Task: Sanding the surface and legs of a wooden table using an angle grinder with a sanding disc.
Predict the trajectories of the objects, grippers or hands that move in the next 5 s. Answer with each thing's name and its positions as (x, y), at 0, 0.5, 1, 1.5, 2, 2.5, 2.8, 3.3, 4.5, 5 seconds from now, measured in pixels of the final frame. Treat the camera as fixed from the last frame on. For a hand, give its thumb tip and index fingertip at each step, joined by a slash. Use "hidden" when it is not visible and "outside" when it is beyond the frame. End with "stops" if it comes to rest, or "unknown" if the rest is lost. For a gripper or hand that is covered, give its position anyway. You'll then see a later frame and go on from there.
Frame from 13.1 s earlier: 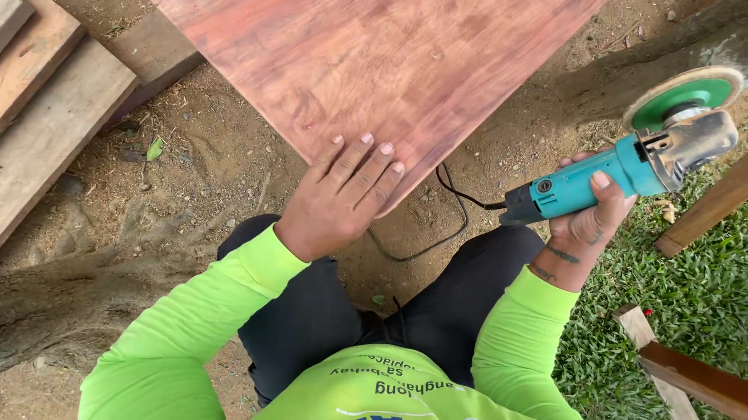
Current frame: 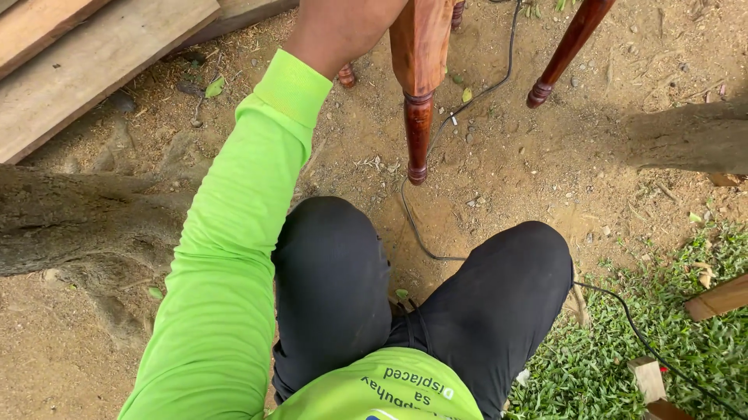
teal angle grinder with sanding disc: hidden hidden outside (732, 218) (720, 227) (644, 211) (535, 182) (267, 175) (233, 158) (244, 169)
square reddish wooden table: hidden hidden outside outside outside (566, 20) stops

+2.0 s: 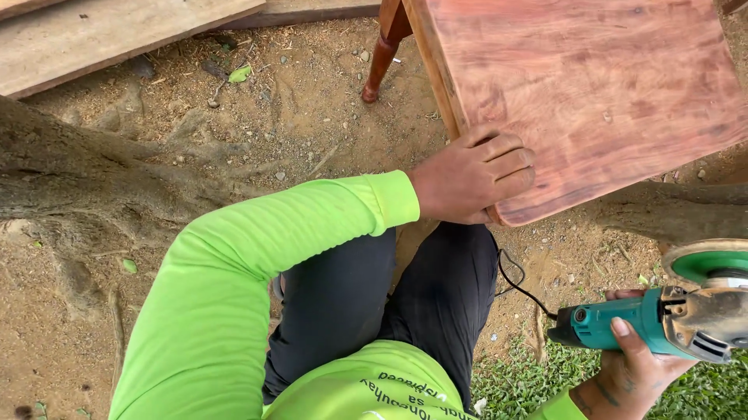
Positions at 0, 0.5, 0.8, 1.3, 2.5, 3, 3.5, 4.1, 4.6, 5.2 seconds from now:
teal angle grinder with sanding disc: (657, 322) (623, 292) (570, 244) (365, 167) (320, 142) (319, 156) (311, 162) (311, 156) (283, 154) (280, 161)
square reddish wooden table: (579, 76) (569, 142) stops
left hand: (494, 217)/(532, 177) (495, 253)/(517, 206) (506, 330)/(521, 229) (398, 214)/(371, 163) (340, 170)/(348, 154) (338, 176)/(344, 157) (334, 174)/(343, 168) (329, 171)/(344, 165) (312, 165)/(316, 156) (316, 175)/(299, 152)
right hand: (617, 323)/(687, 299) (587, 304)/(623, 269) (530, 270)/(582, 222) (373, 275)/(418, 171) (368, 290)/(382, 210) (372, 290)/(382, 217) (375, 296)/(374, 234) (378, 293)/(383, 228) (390, 301)/(389, 271) (410, 286)/(377, 261)

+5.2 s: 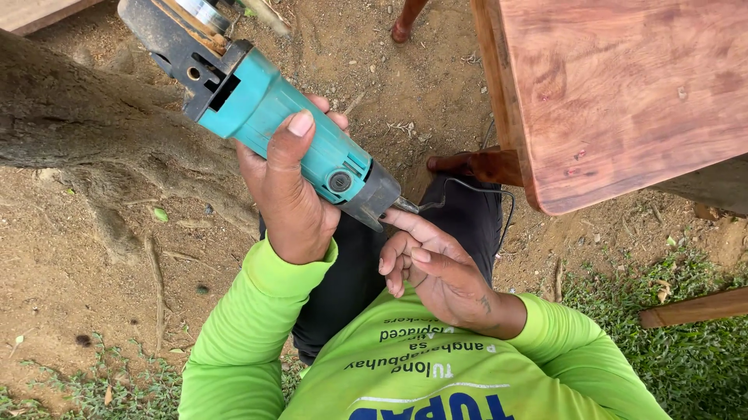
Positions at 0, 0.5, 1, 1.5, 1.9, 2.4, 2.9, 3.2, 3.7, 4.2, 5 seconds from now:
teal angle grinder with sanding disc: (252, 103) (248, 103) (257, 108) (255, 110) (253, 110) (253, 113) (242, 116) (248, 116) (246, 116) (250, 117) (255, 113)
left hand: (300, 122)/(280, 89) (299, 122)/(283, 94) (308, 123)/(287, 97) (301, 121)/(285, 100) (302, 123)/(284, 103) (302, 126)/(284, 103) (294, 131)/(273, 103) (299, 132)/(280, 105) (294, 131)/(279, 107) (296, 132)/(282, 108) (308, 132)/(291, 112)
right hand: (419, 251)/(383, 219) (428, 266)/(381, 217) (431, 264)/(383, 215) (438, 275)/(381, 218) (440, 280)/(383, 220) (447, 288)/(384, 226) (448, 299)/(387, 232) (445, 288)/(385, 231) (451, 289)/(387, 234) (451, 296)/(384, 236) (452, 298)/(386, 238)

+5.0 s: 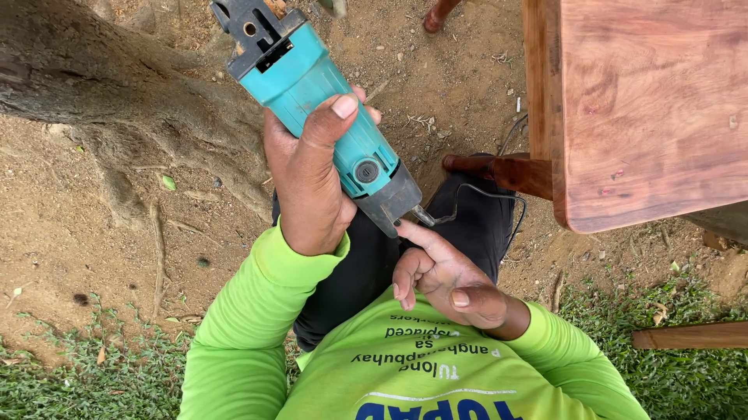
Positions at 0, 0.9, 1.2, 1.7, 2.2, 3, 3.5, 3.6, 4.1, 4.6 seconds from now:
teal angle grinder with sanding disc: (290, 76) (294, 70) (296, 69) (294, 58) (301, 79) (300, 81) (310, 79) (310, 80) (314, 81) (321, 79)
left hand: (344, 105)/(325, 81) (346, 99)/(326, 71) (352, 94)/(323, 58) (358, 83)/(309, 32) (363, 106)/(325, 31) (366, 99)/(308, 29) (373, 102)/(312, 32) (374, 103)/(313, 33) (379, 105)/(325, 43) (383, 106)/(333, 48)
right hand: (460, 299)/(397, 229) (456, 287)/(400, 225) (426, 245)/(397, 214) (405, 208)/(391, 193) (418, 204)/(401, 185) (416, 201)/(398, 193) (418, 202)/(404, 192) (418, 203)/(403, 193) (420, 205)/(405, 196) (433, 227)/(414, 211)

